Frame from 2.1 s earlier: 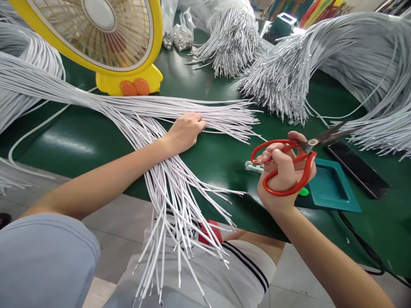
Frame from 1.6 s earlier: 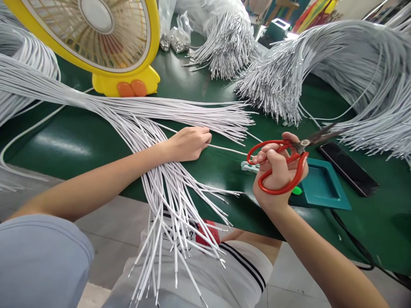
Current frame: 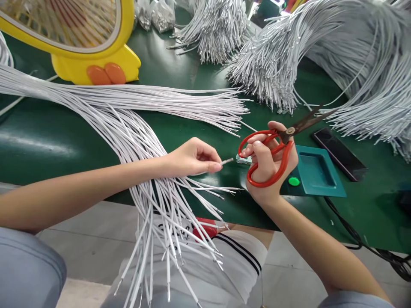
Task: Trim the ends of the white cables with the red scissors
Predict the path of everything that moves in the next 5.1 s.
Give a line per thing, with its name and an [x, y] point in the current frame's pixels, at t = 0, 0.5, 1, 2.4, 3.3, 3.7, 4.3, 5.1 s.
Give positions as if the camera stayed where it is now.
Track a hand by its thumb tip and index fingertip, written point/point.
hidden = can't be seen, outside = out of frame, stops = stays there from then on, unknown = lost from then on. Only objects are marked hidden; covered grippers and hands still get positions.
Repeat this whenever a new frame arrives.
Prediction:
red-handled scissors: [286, 135] [313, 134] [307, 136] [310, 134] [315, 135] [314, 135] [311, 132] [259, 140]
white cable: hidden hidden hidden hidden hidden [193, 122] [202, 188] [197, 167]
left hand: [222, 172]/[220, 175] [200, 132]/[206, 131] [193, 120]/[198, 122] [219, 158]/[218, 165] [195, 121]/[202, 117] [190, 118]/[193, 122] [227, 192]/[226, 192] [224, 153]/[221, 158]
right hand: [256, 142]/[269, 125] [275, 138]/[294, 120] [271, 139]/[287, 120] [273, 135]/[290, 119] [277, 136]/[295, 119] [275, 137]/[294, 120] [273, 135]/[293, 118] [226, 152]/[243, 132]

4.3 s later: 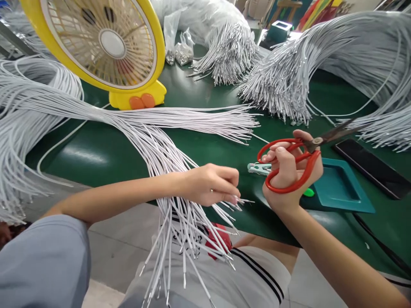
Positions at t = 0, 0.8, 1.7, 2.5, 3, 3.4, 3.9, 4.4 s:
red-handled scissors: [313, 145] [265, 153] [255, 157] [261, 152] [254, 154] stops
white cable: [215, 193] [211, 175] [212, 177] [209, 172] [211, 177] stops
left hand: [237, 198]/[237, 199] [234, 163]/[231, 168] [237, 176]/[230, 174] [233, 158]/[230, 164] [235, 178]/[228, 178] stops
right hand: [278, 148]/[294, 133] [236, 162]/[250, 146] [229, 168]/[241, 151] [241, 159]/[248, 145] [231, 169]/[240, 149] [232, 169]/[240, 150] stops

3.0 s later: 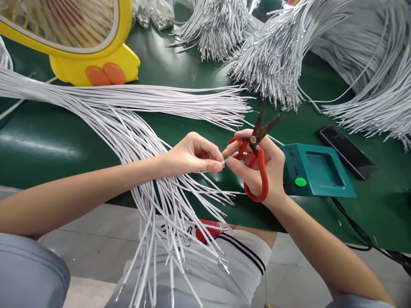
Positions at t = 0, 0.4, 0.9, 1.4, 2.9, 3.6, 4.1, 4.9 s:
red-handled scissors: [253, 143] [255, 144] [253, 143] [256, 144] [253, 143] [251, 151] [249, 151] [243, 156]
left hand: [229, 173]/[220, 171] [230, 176]/[220, 172] [228, 173]/[219, 171] [230, 175]/[219, 172] [224, 166]/[218, 166] [226, 160]/[219, 159] [226, 166]/[219, 163] [226, 161]/[218, 158]
right hand: [224, 162]/[235, 136] [225, 161]/[236, 138] [225, 162]/[236, 136] [227, 160]/[236, 138] [232, 155]/[237, 137] [230, 158]/[236, 139] [226, 158]/[236, 139] [221, 164]/[229, 145]

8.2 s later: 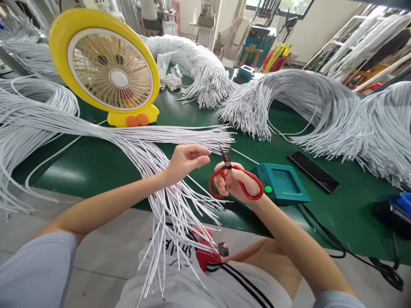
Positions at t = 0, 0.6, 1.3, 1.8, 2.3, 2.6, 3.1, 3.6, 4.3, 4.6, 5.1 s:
red-handled scissors: [229, 169] [226, 168] [242, 155] [262, 158] [243, 154] [240, 157] [240, 157] [260, 156] [263, 156] [271, 156] [257, 155]
white cable: hidden hidden hidden [214, 188] [204, 174] [203, 181] [204, 182] [205, 199] hidden hidden hidden
white cable: hidden hidden hidden hidden hidden hidden hidden hidden hidden [210, 166] [200, 176]
left hand: [213, 162]/[210, 160] [206, 153]/[200, 154] [190, 140]/[192, 141] [219, 188]/[213, 197] [216, 164]/[218, 165] [217, 169]/[217, 170] [219, 175]/[220, 178] [211, 196]/[215, 202] [188, 138]/[189, 138] [215, 168]/[212, 171] [220, 169]/[217, 170]
right hand: [230, 168]/[216, 169] [228, 167]/[215, 170] [241, 156]/[230, 153] [254, 157]/[248, 150] [227, 161]/[231, 153] [220, 164]/[228, 154] [225, 164]/[231, 154] [241, 159]/[249, 148] [243, 159]/[252, 148] [250, 158]/[261, 146] [239, 159]/[247, 149]

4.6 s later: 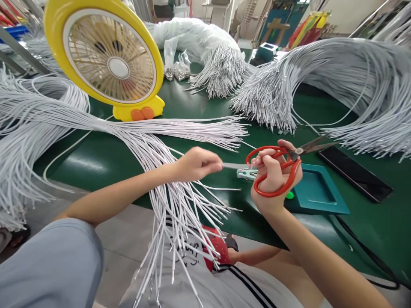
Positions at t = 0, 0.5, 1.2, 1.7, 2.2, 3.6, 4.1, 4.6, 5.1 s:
red-handled scissors: [295, 154] [275, 153] [261, 154] [275, 153] [275, 153] [275, 153] [272, 155] [276, 153] [276, 154]
white cable: [215, 164] [203, 175] [205, 173] [207, 202] hidden hidden hidden hidden hidden
white cable: hidden hidden hidden hidden hidden [207, 173] [205, 172] [211, 190] hidden
left hand: [221, 167]/[218, 169] [226, 168]/[223, 169] [221, 161]/[223, 165] [217, 202]/[217, 204] [188, 133]/[189, 136] [223, 162]/[223, 166] [219, 157]/[221, 161] [217, 192]/[219, 200] [195, 139]/[196, 140]
right hand: [266, 156]/[281, 141] [251, 157]/[262, 144] [238, 160]/[246, 148] [250, 159]/[261, 145] [250, 159]/[259, 145] [251, 156]/[261, 144] [248, 158]/[257, 145] [252, 158]/[262, 144] [251, 157]/[262, 145]

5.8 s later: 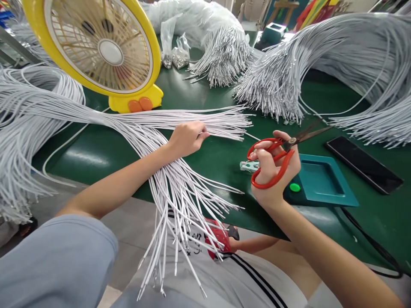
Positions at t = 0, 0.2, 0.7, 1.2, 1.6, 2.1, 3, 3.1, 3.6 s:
red-handled scissors: [289, 145] [298, 145] [280, 145] [272, 145] [275, 145] [283, 144] [295, 143] [289, 144] [275, 146]
white cable: [200, 133] [212, 163] [204, 167] [205, 162] [206, 170] hidden hidden hidden hidden
white cable: hidden hidden hidden hidden hidden hidden [204, 172] [204, 164] [203, 159]
left hand: [206, 134]/[204, 135] [222, 167]/[218, 170] [230, 162]/[224, 163] [224, 147]/[223, 153] [227, 163]/[225, 167] [199, 133]/[199, 137] [228, 176]/[224, 181] [226, 162]/[223, 166] [223, 147]/[220, 150]
right hand: [260, 149]/[273, 134] [265, 148]/[281, 133] [253, 151]/[263, 136] [248, 150]/[257, 137] [250, 149]/[259, 136] [254, 149]/[266, 136] [263, 147]/[278, 133] [259, 148]/[272, 134] [250, 149]/[258, 137]

